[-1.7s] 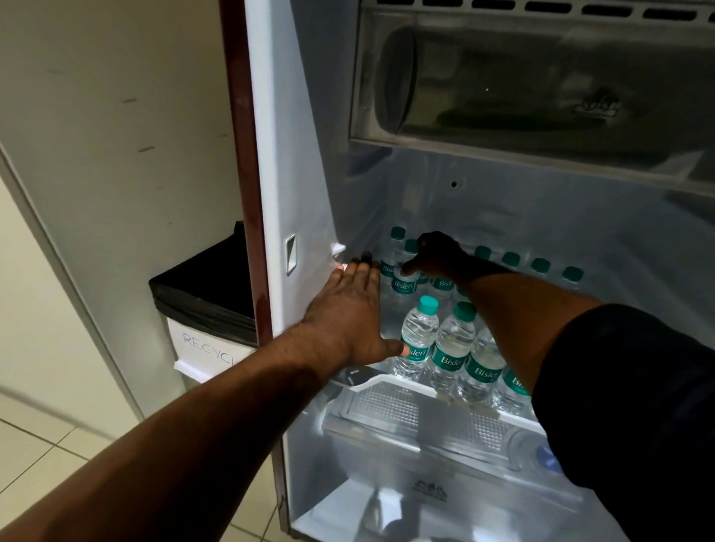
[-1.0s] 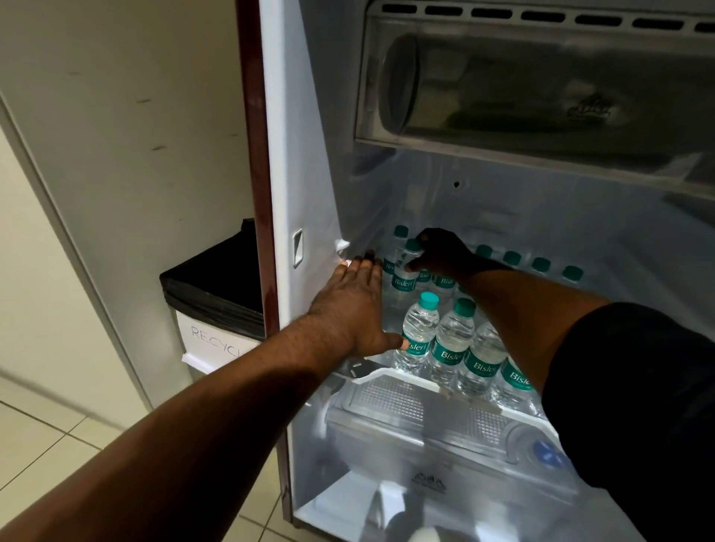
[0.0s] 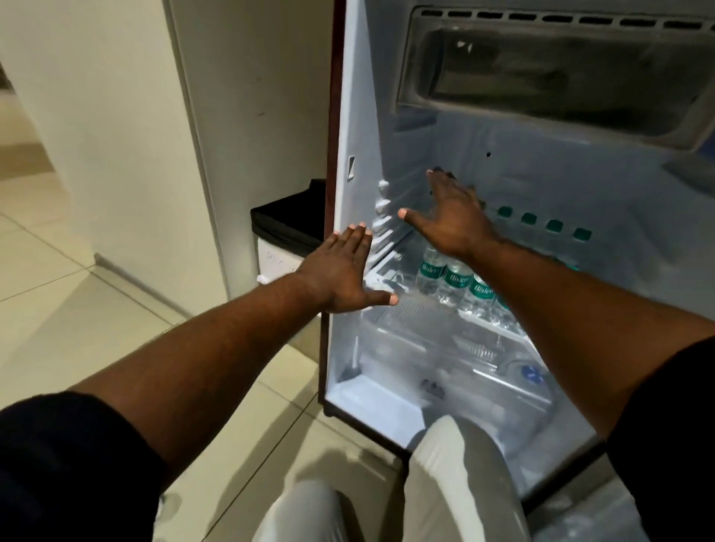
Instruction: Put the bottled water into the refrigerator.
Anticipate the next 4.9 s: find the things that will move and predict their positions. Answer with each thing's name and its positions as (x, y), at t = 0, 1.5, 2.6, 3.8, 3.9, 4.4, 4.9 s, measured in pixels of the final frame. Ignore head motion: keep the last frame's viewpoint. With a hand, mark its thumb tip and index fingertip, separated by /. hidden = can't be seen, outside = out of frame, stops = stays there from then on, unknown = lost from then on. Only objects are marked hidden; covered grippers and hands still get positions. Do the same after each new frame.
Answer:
small water bottle with teal cap: hidden hidden outside (350, 313) (378, 288) (445, 193) (472, 176)
left hand: (395, 301)/(368, 231) outside/(125, 532) outside/(134, 531) (351, 286)/(369, 254) (374, 275)/(387, 220) (419, 262)/(409, 210) (433, 253)/(414, 208)
right hand: (400, 211)/(431, 173) (173, 540)/(186, 470) (180, 504)/(187, 456) (346, 311)/(355, 289) (367, 290)/(379, 270) (440, 184)/(454, 173) (462, 167)/(481, 161)

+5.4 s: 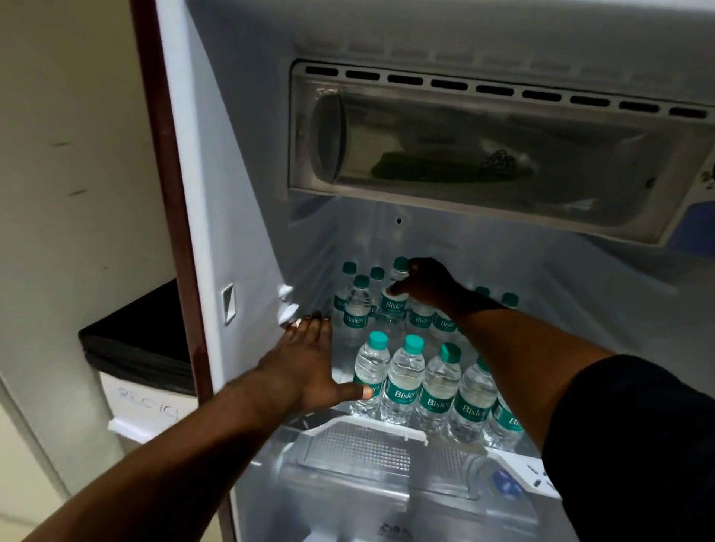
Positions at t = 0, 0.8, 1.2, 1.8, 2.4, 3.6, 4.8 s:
small water bottle with teal cap: (394, 294) (385, 311) (386, 311) hidden hidden hidden hidden
left hand: (371, 389)/(329, 312) (371, 388)/(331, 314) (371, 390)/(331, 315) (371, 408)/(320, 325) (364, 432)/(311, 347) outside outside
right hand: (386, 290)/(405, 266) (378, 312)/(395, 288) (382, 306)/(398, 280) (355, 289)/(366, 264) (334, 311)/(343, 284) outside outside

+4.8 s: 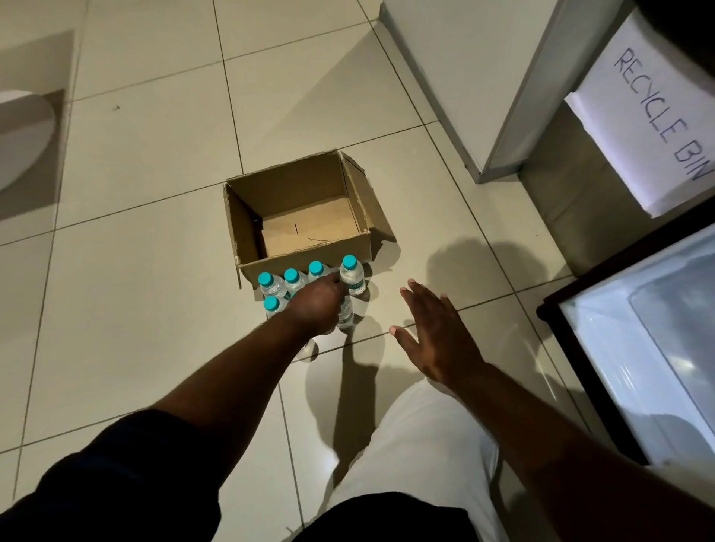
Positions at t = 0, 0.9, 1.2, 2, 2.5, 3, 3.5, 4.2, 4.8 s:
small water bottle with teal cap: (343, 310) (597, 277) outside hidden hidden outside outside outside outside
left hand: (331, 313)/(346, 291) (581, 237)/(625, 228) outside outside outside outside outside outside outside
right hand: (393, 328)/(404, 287) (605, 282)/(619, 209) outside unknown

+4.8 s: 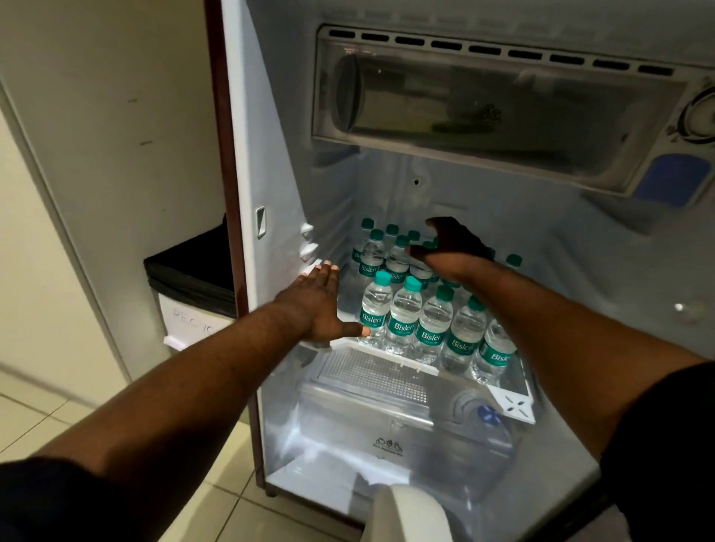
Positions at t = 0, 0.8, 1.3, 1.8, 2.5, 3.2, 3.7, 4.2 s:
small water bottle with teal cap: outside outside outside outside outside outside outside (253, 450)
left hand: (370, 328)/(338, 264) (293, 479)/(248, 376) outside outside outside outside outside/(154, 509) (244, 433)/(252, 407)
right hand: (404, 247)/(427, 217) (288, 385)/(320, 321) outside/(195, 501) outside outside outside outside/(179, 479) (266, 463)/(248, 418)

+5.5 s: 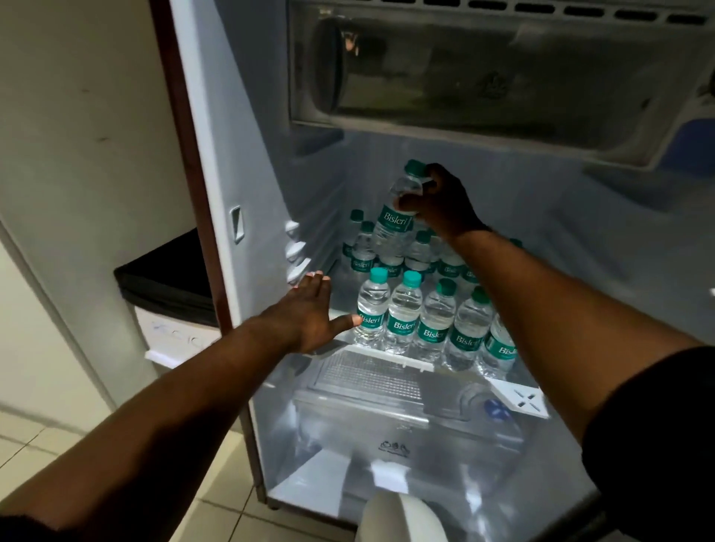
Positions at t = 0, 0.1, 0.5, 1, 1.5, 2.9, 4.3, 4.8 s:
small water bottle with teal cap: (400, 206) (413, 210) (448, 245) (441, 261) (443, 265) (454, 268) stops
left hand: (360, 317)/(328, 275) (361, 317)/(329, 275) (364, 320)/(330, 275) (365, 325)/(331, 277) (365, 326)/(331, 276) (336, 409)/(274, 324) outside outside
right hand: (394, 203)/(411, 177) (408, 211)/(422, 183) (440, 244)/(452, 220) (437, 264)/(449, 241) (442, 271)/(450, 240) (308, 318)/(341, 255) outside outside

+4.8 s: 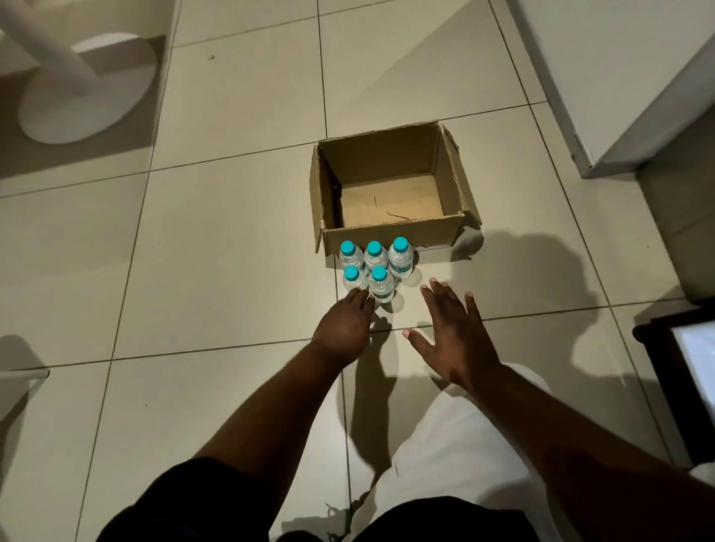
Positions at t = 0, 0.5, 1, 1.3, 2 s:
small water bottle with teal cap: (360, 313) (384, 321) (534, 312) (711, 325) hidden
left hand: (360, 330)/(372, 295) (383, 319)/(394, 300) (522, 286)/(547, 278) (697, 270)/outside unknown
right hand: (406, 329)/(425, 283) (431, 317)/(451, 275) (552, 317)/(581, 260) (685, 331)/outside unknown

